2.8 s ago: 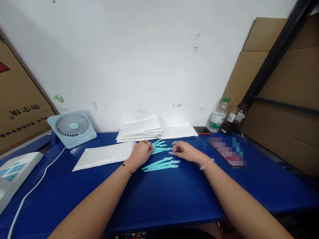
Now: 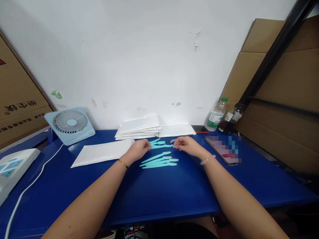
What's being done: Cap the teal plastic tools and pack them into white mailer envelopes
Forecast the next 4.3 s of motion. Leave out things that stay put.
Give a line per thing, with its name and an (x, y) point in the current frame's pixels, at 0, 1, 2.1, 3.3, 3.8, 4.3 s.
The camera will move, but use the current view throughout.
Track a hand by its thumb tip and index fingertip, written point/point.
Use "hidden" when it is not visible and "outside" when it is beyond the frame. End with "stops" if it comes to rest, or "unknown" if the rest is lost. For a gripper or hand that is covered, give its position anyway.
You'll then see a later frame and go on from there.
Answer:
teal plastic tool: hidden (155, 146) (162, 147) (157, 153) hidden hidden
right hand: (176, 148)/(176, 147) (182, 146)/(183, 147) (170, 147)/(169, 148) (183, 147)/(182, 146) (178, 137)/(178, 137) (174, 139)/(175, 139)

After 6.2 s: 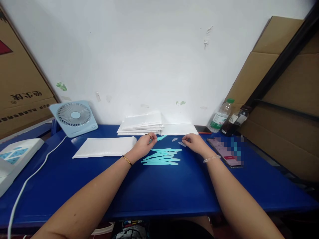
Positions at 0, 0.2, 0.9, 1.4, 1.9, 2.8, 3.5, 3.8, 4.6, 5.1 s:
teal plastic tool: (159, 139) (159, 140) (161, 144) (161, 143) (161, 143) (168, 151) hidden hidden hidden hidden
left hand: (156, 140)/(156, 141) (156, 141)/(156, 142) (156, 143)/(156, 145) (156, 143)/(156, 145) (156, 142)/(156, 144) (152, 142)/(153, 138) (148, 143)/(151, 144) (150, 144)/(153, 145) (160, 166)/(161, 148) (160, 161)/(159, 156)
right hand: (183, 142)/(182, 142) (184, 145)/(183, 145) (177, 144)/(176, 145) (173, 146)/(172, 147) (174, 141)/(172, 142) (178, 140)/(174, 138) (176, 143)/(173, 143) (174, 145)/(170, 145) (167, 166)/(163, 150) (166, 162)/(162, 156)

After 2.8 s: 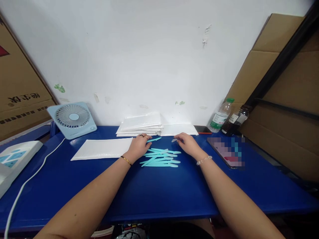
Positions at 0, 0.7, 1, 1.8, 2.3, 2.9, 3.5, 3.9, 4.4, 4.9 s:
bunch of teal plastic tools: (160, 159) (160, 159) (160, 159) (162, 158) (164, 158) (161, 145) (155, 153) (161, 160) (171, 145) (183, 138)
teal plastic tool: (154, 139) (156, 143) (157, 145) hidden hidden hidden hidden hidden hidden hidden
left hand: (152, 143)/(153, 140) (148, 144)/(151, 145) (150, 145)/(153, 146) (159, 168)/(160, 149) (160, 162)/(159, 157) (155, 152)/(155, 150) (166, 148)/(164, 151) (174, 161)/(171, 160) (176, 152)/(169, 131) (118, 163)/(125, 133)
right hand: (178, 141)/(173, 138) (176, 144)/(173, 144) (174, 146)/(170, 146) (167, 167)/(163, 151) (166, 163)/(162, 157) (188, 149)/(181, 142) (170, 150)/(167, 152) (174, 133)/(163, 131) (160, 143)/(155, 138) (175, 135)/(176, 135)

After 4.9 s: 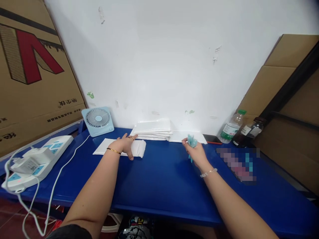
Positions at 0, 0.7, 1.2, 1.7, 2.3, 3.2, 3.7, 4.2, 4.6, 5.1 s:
white bubble mailer: (120, 148) (151, 168) (150, 171) (147, 169) (145, 167) (157, 163) (158, 165) (152, 156) (154, 161) (158, 157)
bunch of teal plastic tools: (191, 145) (193, 120) (174, 121) (172, 120) (163, 128) hidden hidden hidden hidden hidden
teal plastic tool: hidden hidden hidden hidden (132, 153) hidden hidden (220, 227) (173, 106) hidden
left hand: (132, 161)/(138, 135) (154, 135)/(172, 138) (154, 141)/(176, 141) (151, 140)/(174, 139) (145, 141)/(167, 137) (153, 135)/(166, 134) (150, 134)/(165, 133) (142, 135)/(165, 127) (142, 146)/(173, 137) (151, 145)/(171, 141)
right hand: (184, 141)/(184, 141) (196, 101)/(192, 115) (168, 112)/(169, 121) (158, 121)/(158, 129) (154, 127)/(151, 126) unknown

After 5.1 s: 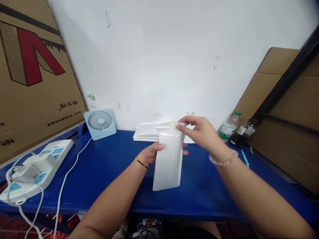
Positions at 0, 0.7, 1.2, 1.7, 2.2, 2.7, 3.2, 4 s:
white bubble mailer: (168, 158) (157, 127) (157, 123) stops
white bubble mailer: (189, 138) (189, 138) (187, 136) (196, 149) (188, 148) (184, 154) (180, 146) (181, 141)
left hand: (167, 146)/(182, 142) (150, 130)/(161, 131) (145, 130)/(153, 131) (179, 161)/(179, 148) (173, 150)/(164, 139) (165, 148)/(161, 148) (164, 125)/(160, 118) (166, 114)/(165, 107)
right hand: (179, 125)/(178, 127) (172, 117)/(171, 116) (186, 130)/(186, 127) (204, 160)/(200, 151) (200, 149)/(199, 143) (197, 149)/(197, 141) (194, 150)/(192, 148) (185, 165)/(183, 144)

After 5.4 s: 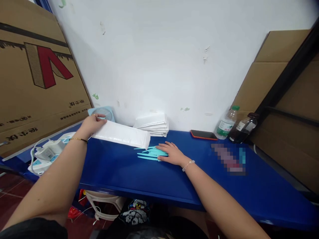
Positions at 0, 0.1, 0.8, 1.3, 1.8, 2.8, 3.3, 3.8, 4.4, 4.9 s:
white bubble mailer: (123, 140) (122, 141) (116, 144) stops
bunch of teal plastic tools: (154, 154) (154, 158) (158, 162) stops
teal plastic tool: hidden (153, 149) (153, 149) (151, 144) (166, 144) (161, 143) (161, 143) (161, 143) hidden hidden
teal plastic tool: hidden hidden hidden hidden hidden hidden (166, 153) (161, 146) (164, 147) hidden
right hand: (159, 159)/(156, 148) (160, 163)/(156, 151) (168, 155)/(166, 154) (168, 149)/(167, 147) (170, 145)/(172, 148) (173, 149)/(175, 150) (170, 154)/(172, 155) (179, 146)/(180, 148) (176, 154)/(177, 155) (177, 164)/(177, 163)

